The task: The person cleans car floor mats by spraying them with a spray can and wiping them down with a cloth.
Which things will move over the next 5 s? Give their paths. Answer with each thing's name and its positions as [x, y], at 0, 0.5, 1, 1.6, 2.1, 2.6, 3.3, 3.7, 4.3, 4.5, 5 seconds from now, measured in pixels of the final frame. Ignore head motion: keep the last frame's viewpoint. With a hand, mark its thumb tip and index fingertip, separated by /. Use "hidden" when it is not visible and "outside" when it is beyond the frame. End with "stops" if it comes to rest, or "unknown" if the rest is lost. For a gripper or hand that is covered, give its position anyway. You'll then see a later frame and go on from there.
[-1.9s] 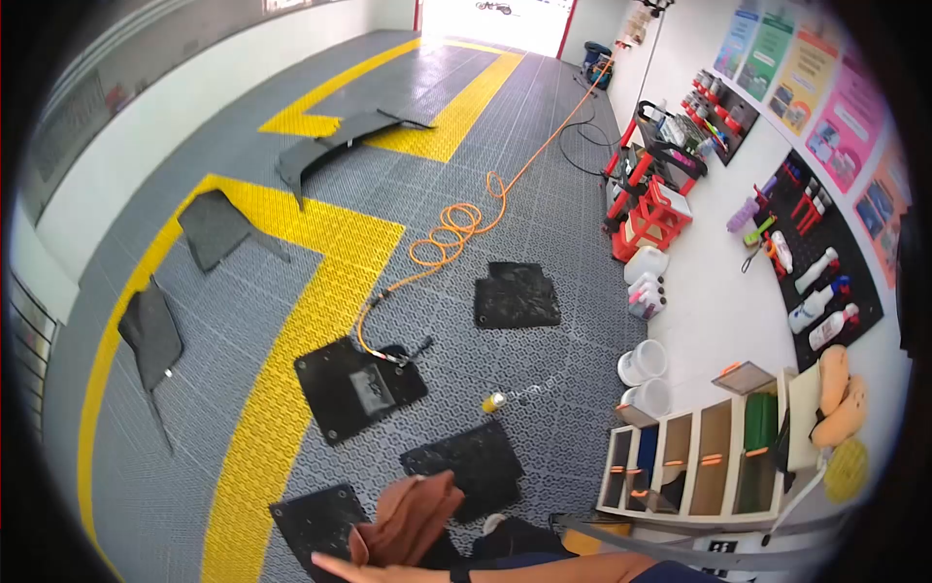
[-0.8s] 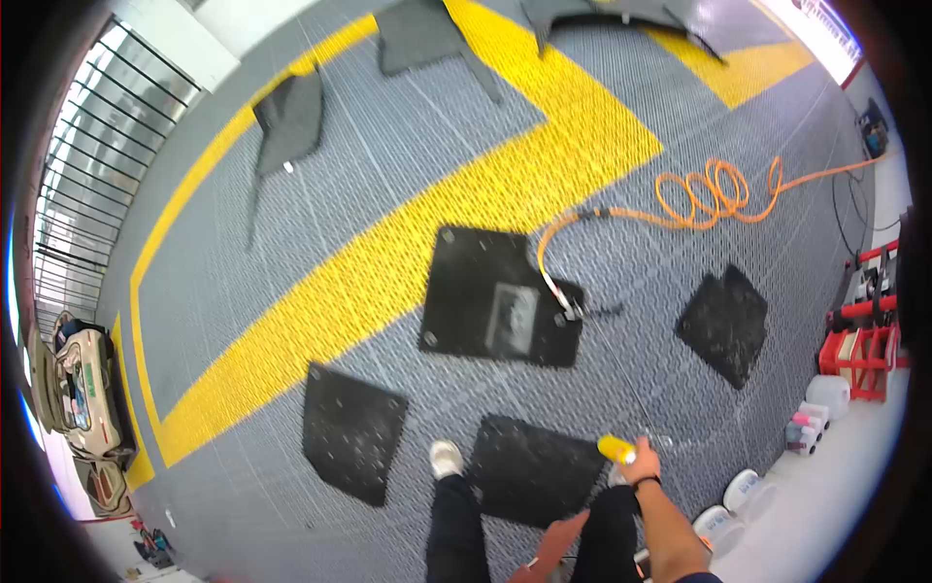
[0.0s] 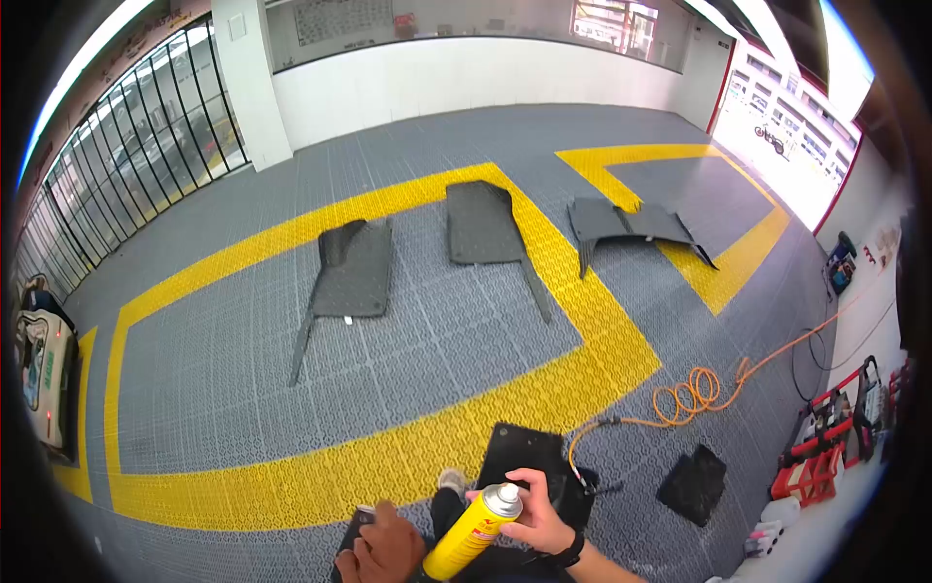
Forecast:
yellow spray can: [472, 533] [406, 196] [435, 146] [488, 185] [491, 228] [490, 211] [480, 212] [473, 225] [490, 200] [497, 205] [487, 219]
brown cloth: hidden [368, 324] [408, 201] [450, 192] [428, 239] [442, 248] [428, 253] [436, 253] [432, 253] [436, 253] [435, 234]
right hand: [496, 524]/[508, 472] [451, 222]/[438, 210] [445, 180]/[461, 174] [492, 207]/[499, 194] [494, 235]/[497, 224] [492, 209]/[495, 198] [482, 211]/[485, 200] [472, 237]/[471, 229] [492, 204]/[491, 194] [500, 210]/[500, 199] [492, 234]/[493, 226]

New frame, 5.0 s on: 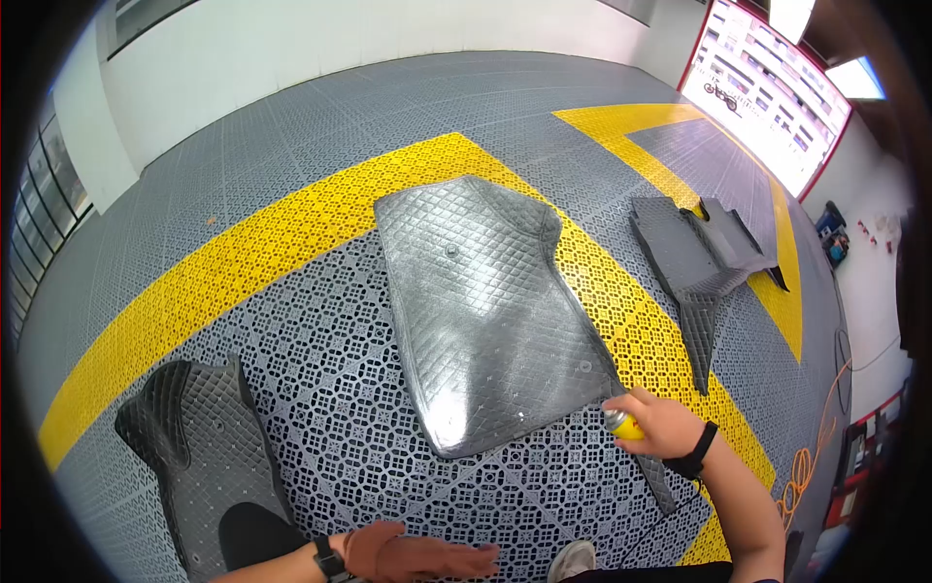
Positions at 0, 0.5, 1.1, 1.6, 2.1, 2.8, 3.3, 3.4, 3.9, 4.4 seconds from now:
yellow spray can: [626, 426] [649, 488] [611, 527] [611, 504] [689, 488] [699, 558] [645, 492] [642, 488] [616, 477] [595, 497]
brown cloth: [415, 555] [440, 508] [446, 525] [443, 521] [440, 520] [448, 522] [435, 513] [432, 511] [437, 506] [439, 497]
left hand: outside/[483, 552] [450, 514]/[490, 506] [444, 546]/[478, 528] [440, 545]/[465, 529] [440, 536]/[454, 523] [445, 546]/[493, 531] [449, 528]/[475, 511] [439, 528]/[472, 510] [459, 513]/[490, 499] [457, 506]/[469, 490]
right hand: [618, 446]/[612, 406] [642, 514]/[650, 480] [598, 545]/[609, 516] [597, 525]/[598, 496] [680, 496]/[693, 466] [702, 534]/[721, 505] [636, 505]/[657, 473] [631, 502]/[652, 467] [622, 487]/[664, 436] [596, 510]/[623, 472]

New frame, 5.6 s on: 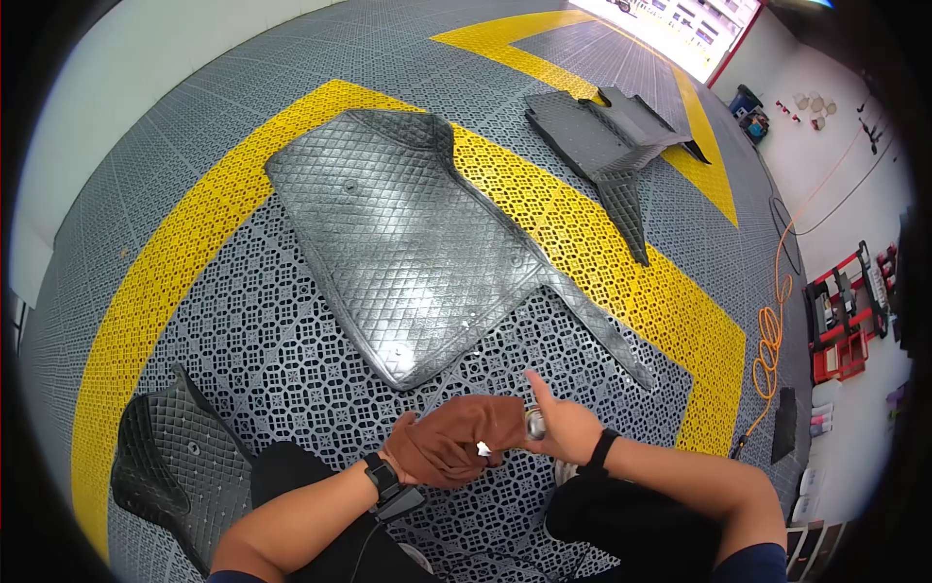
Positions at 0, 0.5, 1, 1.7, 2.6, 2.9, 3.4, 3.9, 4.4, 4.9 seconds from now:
yellow spray can: [530, 423] [565, 385] [568, 386] stops
brown cloth: [459, 437] [396, 452] [337, 434] [357, 437] [533, 207] [542, 224] [532, 255] [413, 372] [377, 385] [394, 444]
dark quilted car mat with long strip: [399, 242] [399, 242] [399, 242] [399, 242] [399, 242] [399, 242] [377, 247] [390, 308] [380, 330] [377, 330]
left hand: [449, 407]/[484, 406] [440, 466]/[439, 453] [312, 377]/[348, 392] [345, 535]/[361, 531] unknown
right hand: [529, 439]/[537, 370] [586, 392]/[581, 349] [450, 421]/[439, 369] [381, 371]/[336, 375] [569, 195]/[533, 146] [567, 216]/[528, 170] [587, 274]/[555, 231] [410, 431]/[377, 390] [362, 452]/[347, 435] [442, 500]/[422, 493]

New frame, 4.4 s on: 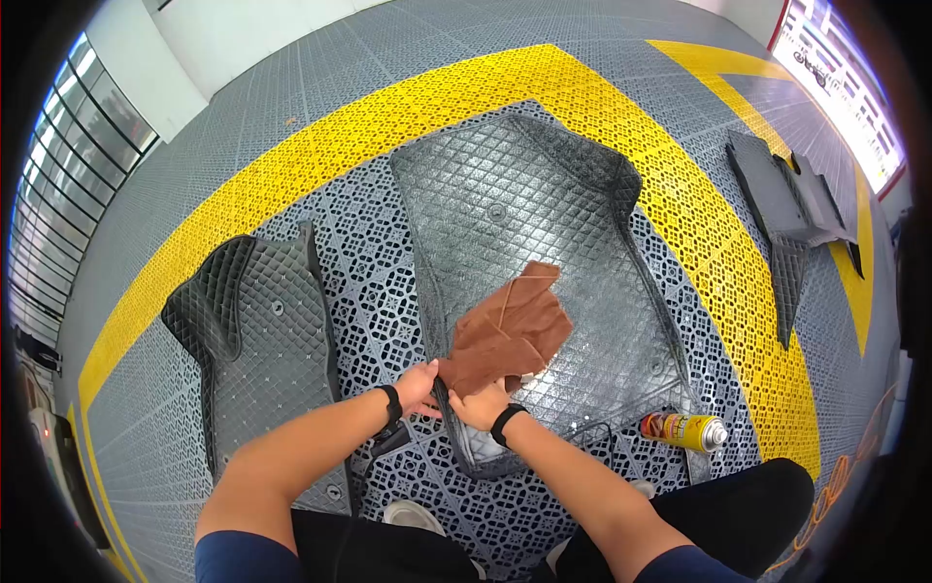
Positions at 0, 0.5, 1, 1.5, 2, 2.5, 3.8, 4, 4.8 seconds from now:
yellow spray can: [683, 430] [683, 430] [683, 430] [683, 430] [683, 430] [683, 430] [683, 430] [682, 437] [735, 382]
brown cloth: [507, 332] [486, 399] [545, 314] [505, 411] [514, 406] [563, 383] [568, 331] stops
dark quilted car mat with long strip: [532, 284] [525, 283] [528, 278] [531, 284] [526, 285] [517, 287] [531, 278] [532, 279] [530, 256]
left hand: [440, 358]/[448, 366] [436, 367]/[443, 374] [437, 368]/[444, 374] [432, 370]/[424, 376] [431, 378]/[419, 376] [440, 384]/[434, 385] [450, 405]/[447, 392] [444, 422]/[440, 417] [415, 380]/[410, 381]
right hand: [451, 391]/[446, 368] [497, 478]/[482, 461] [506, 367]/[504, 343] [554, 446]/[548, 429] [495, 442]/[475, 421] [510, 408]/[505, 374] [736, 452]/[734, 390] [701, 474]/[699, 413] [782, 401]/[782, 364]

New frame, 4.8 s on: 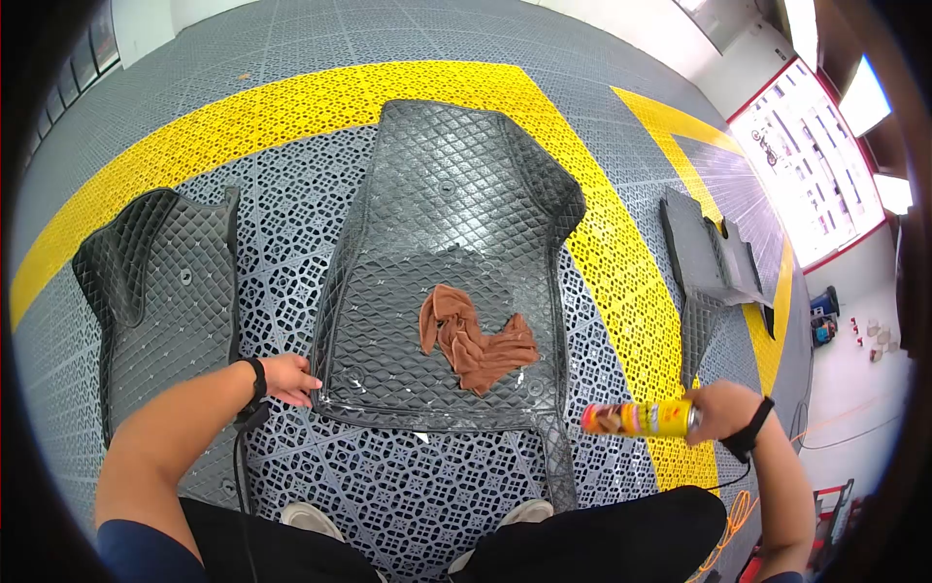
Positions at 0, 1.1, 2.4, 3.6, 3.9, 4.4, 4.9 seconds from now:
yellow spray can: [641, 418] [653, 384] stops
brown cloth: [475, 343] [473, 338] [530, 380] [562, 403] [568, 481] [576, 476] [585, 470]
dark quilted car mat with long strip: [451, 270] [448, 269] [454, 265] [466, 249] [480, 262] [479, 252] [472, 238]
left hand: [317, 378]/[312, 378] [318, 401]/[323, 388] [320, 379]/[312, 380] [419, 391]/[433, 354] [413, 390]/[434, 355] [410, 370]/[423, 341] [453, 441]/[454, 424]
right hand: [689, 440]/[690, 407] [430, 344]/[445, 315] [551, 397]/[548, 392] [561, 427]/[555, 412] [563, 503]/[560, 488] [613, 518]/[620, 501] [589, 494]/[584, 483]

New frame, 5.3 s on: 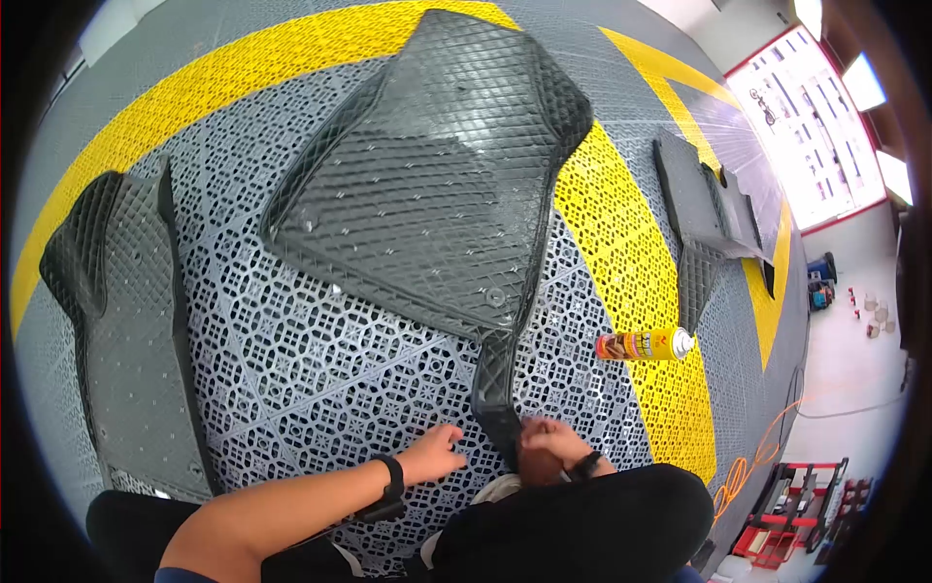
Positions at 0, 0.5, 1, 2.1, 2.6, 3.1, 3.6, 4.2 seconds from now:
brown cloth: [536, 459] [479, 410] [519, 304] [267, 429] [324, 439] [533, 382] [417, 358] [586, 334]
dark quilted car mat with long strip: [437, 178] [431, 170] [419, 187] [386, 288] [397, 290] [419, 304] [431, 308] [429, 310]
left hand: [465, 457]/[460, 431] [448, 412]/[453, 403] [220, 501]/[191, 477] [135, 333]/[140, 308] [275, 449]/[294, 404] [282, 445]/[304, 404] [306, 451]/[324, 400] [309, 451]/[334, 390]
right hand: [524, 438]/[522, 429] [480, 425]/[487, 390] [533, 320]/[518, 292] [275, 452]/[268, 425] [358, 451]/[346, 438] [534, 362]/[546, 358] [429, 379]/[421, 368] [563, 327]/[563, 325]

